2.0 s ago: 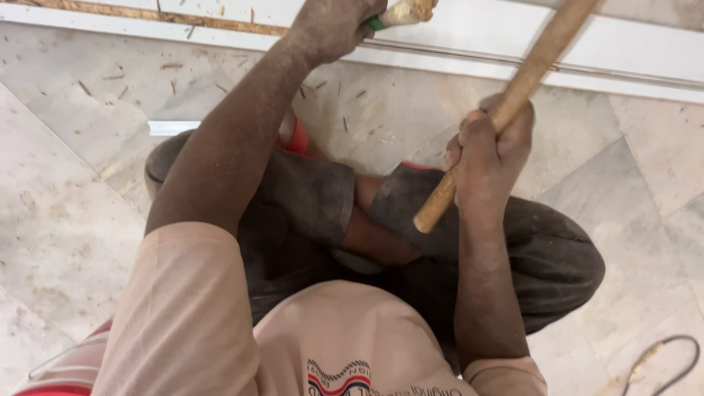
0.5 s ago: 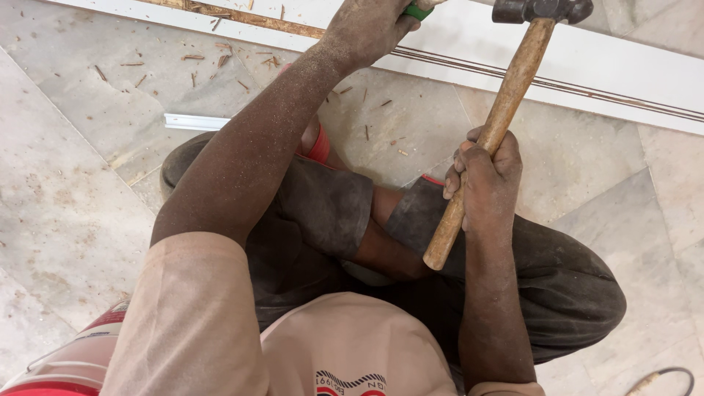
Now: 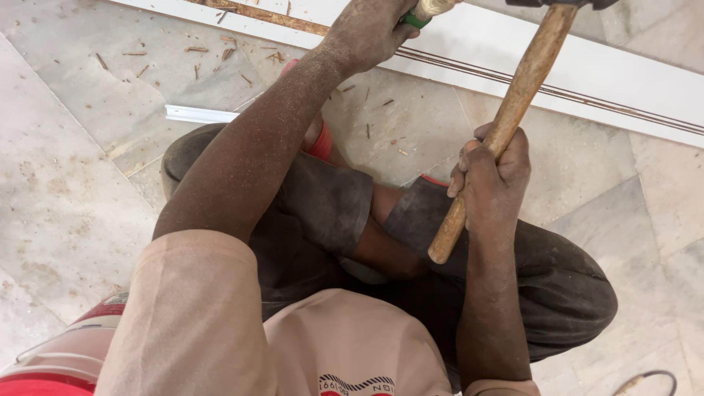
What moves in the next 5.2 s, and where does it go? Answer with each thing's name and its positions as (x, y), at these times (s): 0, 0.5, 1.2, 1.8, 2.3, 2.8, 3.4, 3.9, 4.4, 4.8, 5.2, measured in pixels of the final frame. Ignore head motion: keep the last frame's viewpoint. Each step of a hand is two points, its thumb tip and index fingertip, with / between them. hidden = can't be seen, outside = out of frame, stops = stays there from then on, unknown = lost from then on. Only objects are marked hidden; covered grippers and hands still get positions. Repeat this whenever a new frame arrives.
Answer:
ball-peen hammer with wooden handle: (508, 114) (492, 114) (481, 118) (484, 123) (487, 120) (487, 119) (556, 96) (685, 146) (643, 117) (544, 106) (525, 126)
chisel with green collar and worn handle: (414, 19) (425, 20) (403, 6) (430, 26) (430, 23) (429, 22) (425, 26) (417, 20) (413, 26) (414, 29) (424, 36)
left hand: (418, 33)/(417, 4) (425, 36)/(424, 10) outside/(402, 11) (433, 37)/(443, 4) (432, 33)/outside (432, 36)/(437, 7) (426, 37)/(432, 10) (422, 32)/outside (415, 38)/(415, 11) (416, 37)/(412, 19) (423, 46)/(428, 24)
right hand: (476, 149)/(478, 135) (462, 145)/(464, 135) (456, 147)/(456, 141) (459, 148)/(460, 142) (461, 146)/(461, 137) (462, 145)/(461, 137) (496, 149)/(503, 135) (563, 159)/(580, 147) (544, 150)/(559, 137) (499, 152)/(506, 143) (482, 153)/(487, 149)

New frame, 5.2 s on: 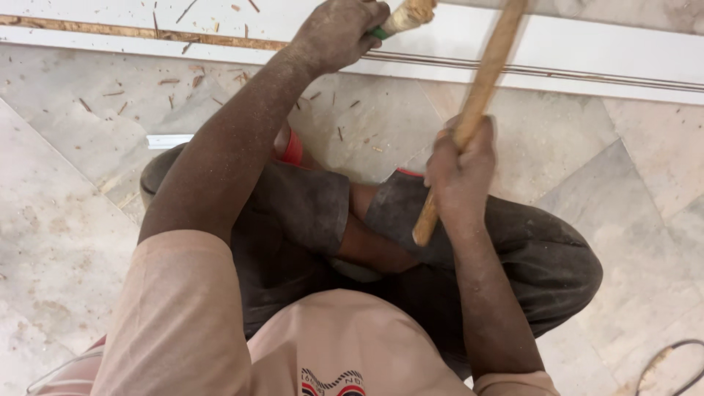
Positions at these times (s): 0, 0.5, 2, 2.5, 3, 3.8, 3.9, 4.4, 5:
ball-peen hammer with wooden handle: (479, 101) (512, 109) (487, 124) (485, 127) (464, 135) (499, 135) (496, 135) (478, 139) (448, 148)
chisel with green collar and worn handle: (380, 31) (401, 29) (382, 16) (388, 32) (387, 39) (377, 35) (379, 37) (374, 36) (366, 44)
left hand: (380, 41)/(381, 19) (399, 41)/(402, 21) (385, 28)/(382, 7) (388, 46)/(395, 23) (385, 52)/(392, 32) (376, 49)/(376, 31) (377, 51)/(378, 32) (374, 50)/(376, 31) (366, 51)/(364, 40)
right hand: (441, 135)/(447, 130) (470, 137)/(474, 127) (467, 129)/(465, 132) (465, 131)/(465, 132) (445, 142)/(444, 142) (479, 140)/(479, 137) (476, 139)/(476, 136) (461, 141)/(461, 139) (431, 157)/(432, 150)

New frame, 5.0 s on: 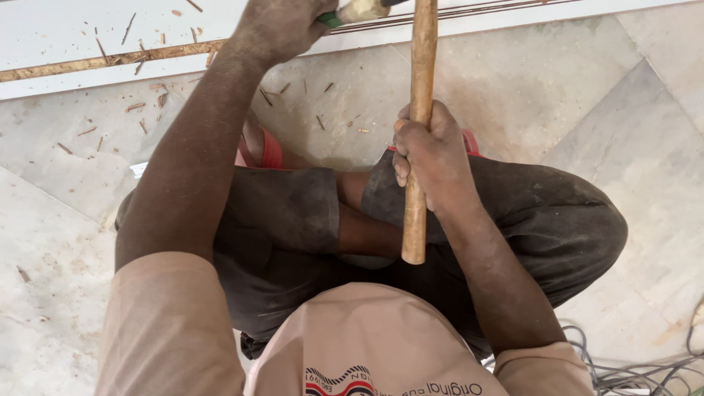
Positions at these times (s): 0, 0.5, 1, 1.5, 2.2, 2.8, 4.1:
ball-peen hammer with wooden handle: (420, 116) (409, 141) (381, 175) stops
chisel with green collar and worn handle: (330, 19) outside (365, 3) outside (366, 12) (359, 47) (364, 46)
left hand: (331, 27)/(327, 15) outside (340, 7)/outside outside (368, 30)/(358, 2) (366, 70)/(367, 33) (371, 54)/(371, 32)
right hand: (403, 129)/(403, 121) (389, 125)/(389, 128) (392, 140)/(397, 139) (382, 148)/(373, 141) (422, 47)/(434, 23) (369, 53)/(388, 39) (370, 69)/(385, 49)

